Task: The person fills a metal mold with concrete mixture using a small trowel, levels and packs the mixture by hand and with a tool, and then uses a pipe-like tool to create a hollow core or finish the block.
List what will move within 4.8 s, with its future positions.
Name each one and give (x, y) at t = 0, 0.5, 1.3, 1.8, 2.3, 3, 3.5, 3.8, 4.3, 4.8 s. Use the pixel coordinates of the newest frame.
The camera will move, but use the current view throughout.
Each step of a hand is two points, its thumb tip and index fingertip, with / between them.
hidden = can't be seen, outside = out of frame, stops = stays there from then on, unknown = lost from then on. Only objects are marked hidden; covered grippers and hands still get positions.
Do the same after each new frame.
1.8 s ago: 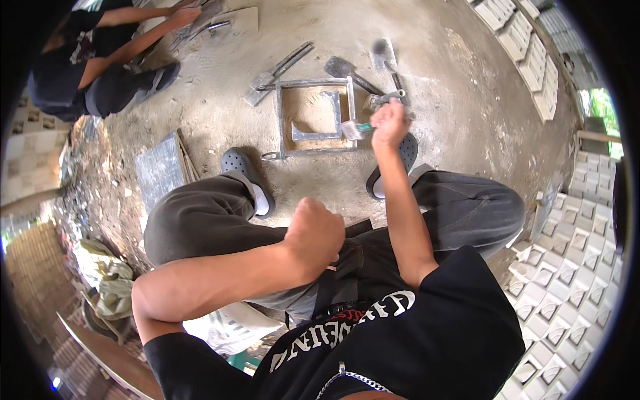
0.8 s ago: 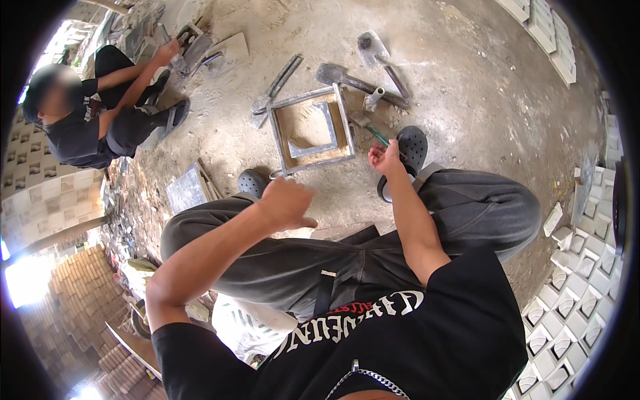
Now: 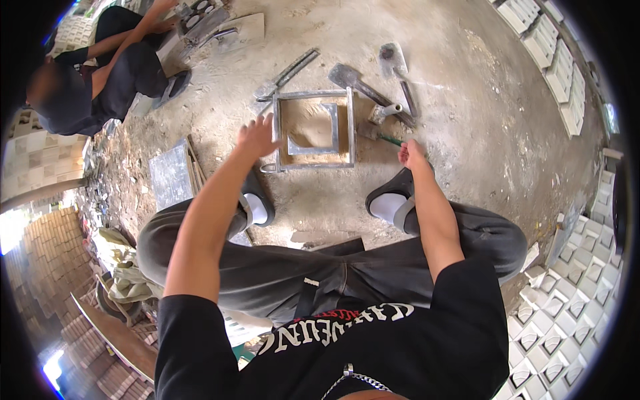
small square-bladed trowel: (394, 62) (392, 63) (316, 27) (299, 0) outside (305, 124) (296, 129) stops
left hand: (281, 143)/(263, 117) (305, 133)/(269, 115) (302, 131)/(274, 115) (306, 139)/(278, 123) (303, 134)/(276, 118) (267, 106)/(275, 100) (270, 109)/(278, 103) (270, 114)/(277, 106) (280, 122)/(281, 111) (288, 134)/(278, 118)
right hand: (405, 140)/(399, 143) (411, 108)/(419, 111) (337, 39)/(342, 34) (307, 2)/(312, 2) (310, 7)/(315, 5) (365, 146)/(366, 131) (343, 142)/(346, 129) stops

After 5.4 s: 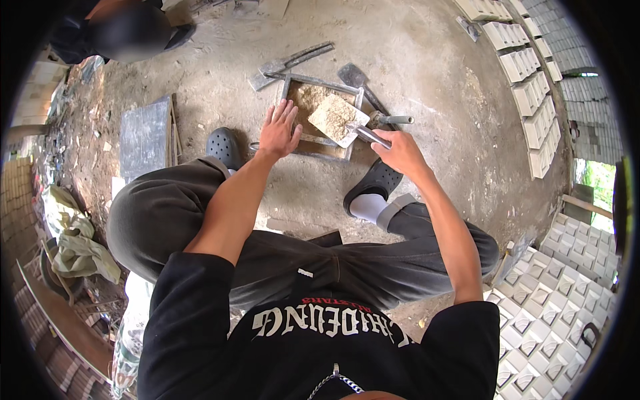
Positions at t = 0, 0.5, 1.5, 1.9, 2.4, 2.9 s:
small square-bladed trowel: (342, 123) (344, 133) (357, 134) (359, 131) (364, 100) (353, 112)
left hand: (299, 127)/(294, 107) (306, 142)/(300, 116) (314, 160)/(310, 128) (323, 177)/(328, 145) (318, 168)/(315, 134) (302, 110)/(299, 89)
right hand: (375, 144)/(375, 132) (382, 153)/(380, 141) (396, 160)/(391, 146) (401, 165)/(396, 148) (385, 148)/(387, 131) (380, 161)/(380, 144)

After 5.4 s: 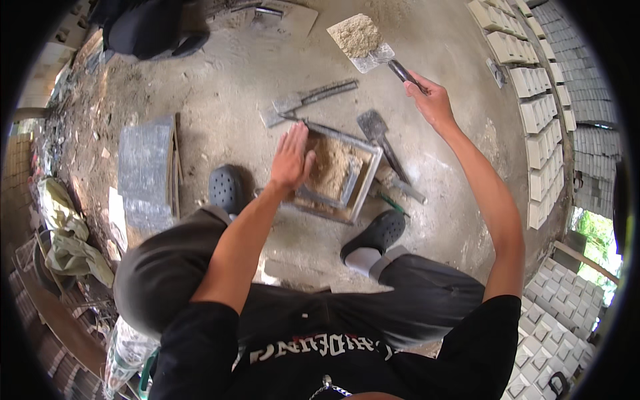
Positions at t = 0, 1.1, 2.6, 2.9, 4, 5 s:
small square-bladed trowel: (366, 47) (327, 185) (334, 189) (351, 189) (347, 198) (364, 201)
left hand: (313, 155)/(303, 128) (268, 189)/(272, 185) (312, 204)/(284, 160) (317, 211)/(289, 167) (278, 198)/(310, 172) (340, 210)/(303, 201)
right hand: (406, 83)/(406, 74) (368, 203)/(367, 188) (380, 202)/(375, 188) (394, 209)/(390, 194) (385, 227)/(381, 215) (400, 230)/(399, 216)

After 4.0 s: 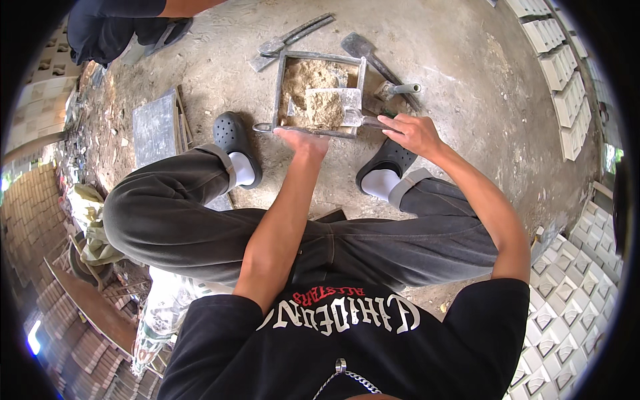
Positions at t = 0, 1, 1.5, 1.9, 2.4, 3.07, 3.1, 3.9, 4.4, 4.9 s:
small square-bladed trowel: (339, 109) (358, 109) (370, 102) (378, 104) (370, 86) (399, 103) (399, 102) (393, 57) (319, 4) outside
left hand: (273, 126)/(301, 97) (341, 129)/(303, 128) (349, 138)/(327, 106) (355, 127)/(334, 90) (345, 141)/(328, 104) (345, 149)/(313, 123) (349, 150)/(314, 126) (339, 104)/(319, 69) (318, 109)/(296, 77) (324, 112)/(305, 81)
right hand: (388, 133)/(380, 120) (406, 134)/(400, 118) (411, 132)/(409, 117) (414, 128)/(413, 115) (401, 99)/(408, 104) (435, 131)/(437, 118) (435, 130)/(437, 117) (441, 91)/(441, 78) (326, 11)/(330, 12) outside

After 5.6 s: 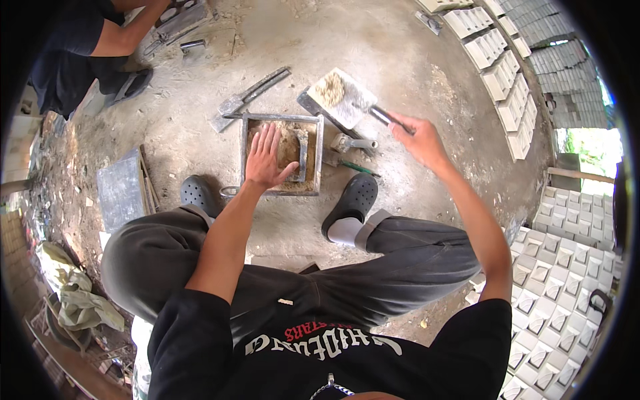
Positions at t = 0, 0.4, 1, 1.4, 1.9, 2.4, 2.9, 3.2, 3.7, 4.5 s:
small square-bladed trowel: (346, 100) (345, 138) (331, 149) (337, 152) (338, 144) (351, 139) (362, 138) (362, 137) (358, 128) (252, 57)
right hand: (392, 129)/(389, 118) (379, 169)/(380, 155) (360, 183)/(364, 171) (355, 190)/(361, 177) (345, 185)/(353, 169) (359, 190)/(366, 172) (369, 191)/(377, 173) (368, 189)/(377, 172) (369, 174)/(375, 161) (257, 68)/(261, 66)

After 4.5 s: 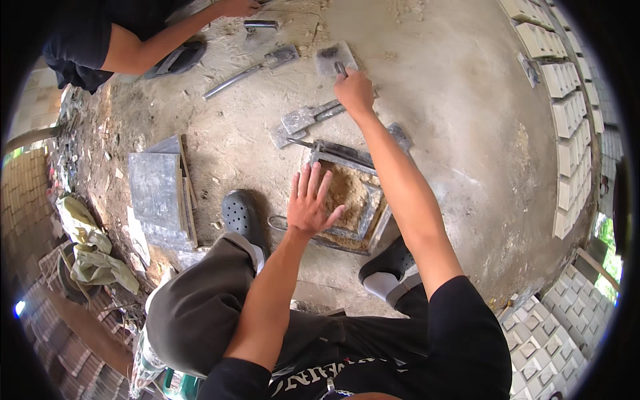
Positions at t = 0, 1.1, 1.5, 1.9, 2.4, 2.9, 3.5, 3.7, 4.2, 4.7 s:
small square-bladed trowel: (336, 61) (340, 19) (356, 8) (416, 107) (379, 223) (381, 222) (402, 263) (399, 266) (404, 272) (409, 269)
left hand: (342, 208)/(327, 173) (346, 207)/(331, 174) (344, 206)/(329, 173) (343, 198)/(322, 161) (300, 173)/(293, 156) (335, 180)/(342, 160) (353, 186)/(364, 162) (363, 181)/(370, 159) (381, 183)/(386, 173) (377, 197)/(376, 193)
right hand: (340, 78)/(345, 75) (342, 27)/(347, 28) (365, 22)/(370, 19) (447, 157)/(450, 142) (406, 258)/(412, 242) (409, 252)/(413, 237) (420, 294)/(424, 280) (412, 297)/(415, 282) (414, 307)/(420, 293) (417, 305)/(422, 293)

